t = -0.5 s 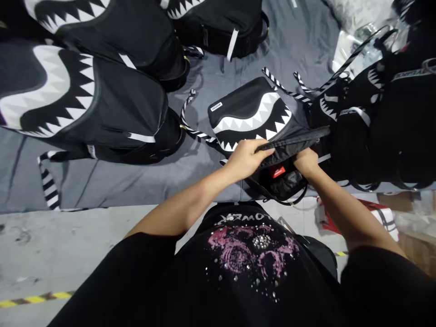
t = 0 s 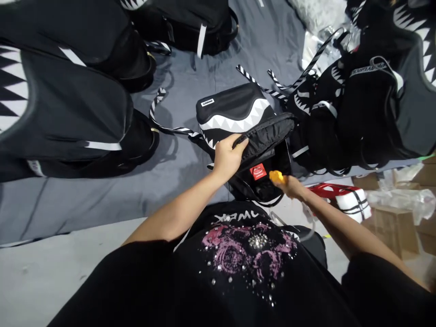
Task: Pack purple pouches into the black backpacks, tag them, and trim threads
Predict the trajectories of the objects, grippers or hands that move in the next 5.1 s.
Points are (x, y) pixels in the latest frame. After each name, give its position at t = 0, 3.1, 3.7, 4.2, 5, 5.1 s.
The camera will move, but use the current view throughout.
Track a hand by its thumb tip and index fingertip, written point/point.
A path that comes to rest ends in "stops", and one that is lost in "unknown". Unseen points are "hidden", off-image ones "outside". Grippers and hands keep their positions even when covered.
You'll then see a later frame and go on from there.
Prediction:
black shark-mouth backpack: (245, 136) (238, 129) (228, 122) (222, 117) (273, 117) (281, 114)
orange air blow gun: (277, 178) (300, 141) (270, 168) (283, 183) hidden hidden
left hand: (249, 139)/(249, 144) (232, 173)/(229, 168) (201, 157)/(202, 157) (211, 168)/(208, 164) (247, 149)/(241, 140) (251, 146)/(247, 139)
right hand: (273, 181)/(278, 181) (293, 148)/(295, 147) (261, 167)/(263, 169) (272, 190)/(274, 191) unknown

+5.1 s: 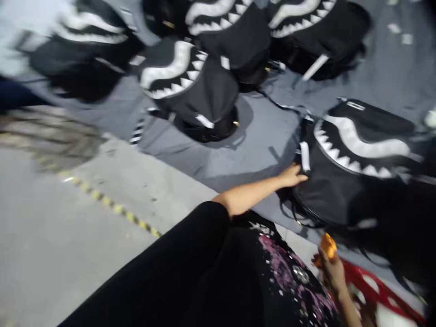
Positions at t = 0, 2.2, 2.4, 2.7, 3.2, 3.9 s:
black shark-mouth backpack: (358, 165) (331, 167) stops
black shark-mouth backpack: (189, 89) (107, 51) (92, 20) (127, 112) (132, 105) (141, 96)
orange air blow gun: hidden hidden (235, 192) (236, 187) (226, 188) (165, 142)
left hand: (301, 179)/(301, 170) (164, 65)/(177, 81) outside (51, 112)/(85, 112) unknown

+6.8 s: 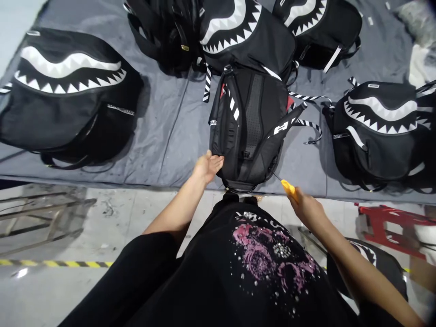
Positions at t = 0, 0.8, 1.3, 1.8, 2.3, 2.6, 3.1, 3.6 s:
black shark-mouth backpack: (250, 125) (254, 117) (256, 119) (256, 122) (253, 125) (292, 136) (291, 152) (293, 148)
orange air blow gun: (290, 190) (280, 173) (288, 202) (265, 208) (265, 215) (299, 232) (293, 210) (288, 228)
left hand: (210, 151)/(220, 153) (215, 137)/(237, 144) (227, 137)/(247, 145) (235, 148)/(243, 157) (255, 181)/(270, 167) (294, 142)/(295, 106) (242, 191)/(247, 174) (263, 195)/(280, 172)
right hand: (290, 197)/(294, 195) (276, 179)/(281, 179) (281, 207)/(285, 208) (261, 215)/(264, 217) (263, 220)/(265, 216) (295, 236)/(294, 225) (290, 211)/(288, 209) (282, 233)/(279, 235)

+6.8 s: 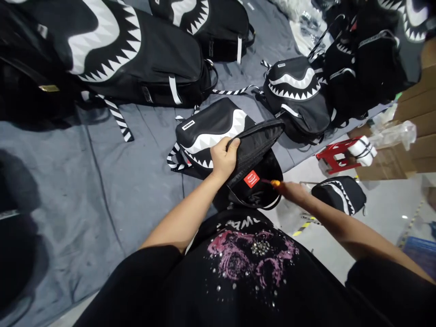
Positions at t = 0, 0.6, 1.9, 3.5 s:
black shark-mouth backpack: (228, 150) (236, 149) (225, 135) (229, 139)
orange air blow gun: (276, 184) (252, 179) (277, 156) (282, 163)
left hand: (237, 138)/(233, 150) (228, 133)/(223, 146) (269, 189)/(270, 181) (264, 194)/(260, 186)
right hand: (278, 184)/(279, 185) (255, 180)/(258, 175) (269, 159)/(270, 152) (280, 170)/(283, 169)

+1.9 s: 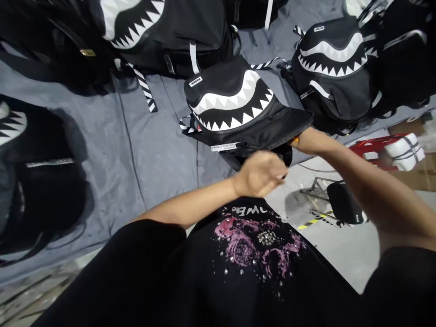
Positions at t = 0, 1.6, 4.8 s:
black shark-mouth backpack: (242, 114) (245, 119) (364, 41)
black shark-mouth backpack: (163, 32) (163, 32) outside
orange air blow gun: (295, 141) (300, 148) (308, 115)
left hand: (280, 172)/(283, 165) (274, 180)/(271, 172) outside
right hand: (286, 143)/(288, 136) (296, 156)/(300, 156) (310, 112)/(300, 123)

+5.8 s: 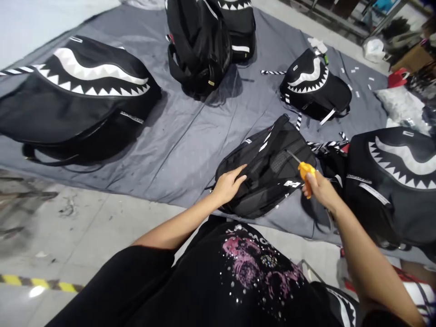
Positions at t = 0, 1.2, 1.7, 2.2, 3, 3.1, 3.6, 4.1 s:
black shark-mouth backpack: (266, 170) (266, 166) (274, 165) (277, 165) stops
orange air blow gun: (307, 172) hidden hidden (285, 230) (281, 226) (283, 229) (257, 248) hidden
left hand: (243, 174)/(244, 166) (263, 214)/(271, 194) (280, 197)/(280, 182) (238, 166)/(244, 174) (242, 162)/(256, 175) (243, 162)/(258, 176) (247, 164)/(260, 177) (215, 181)/(215, 176)

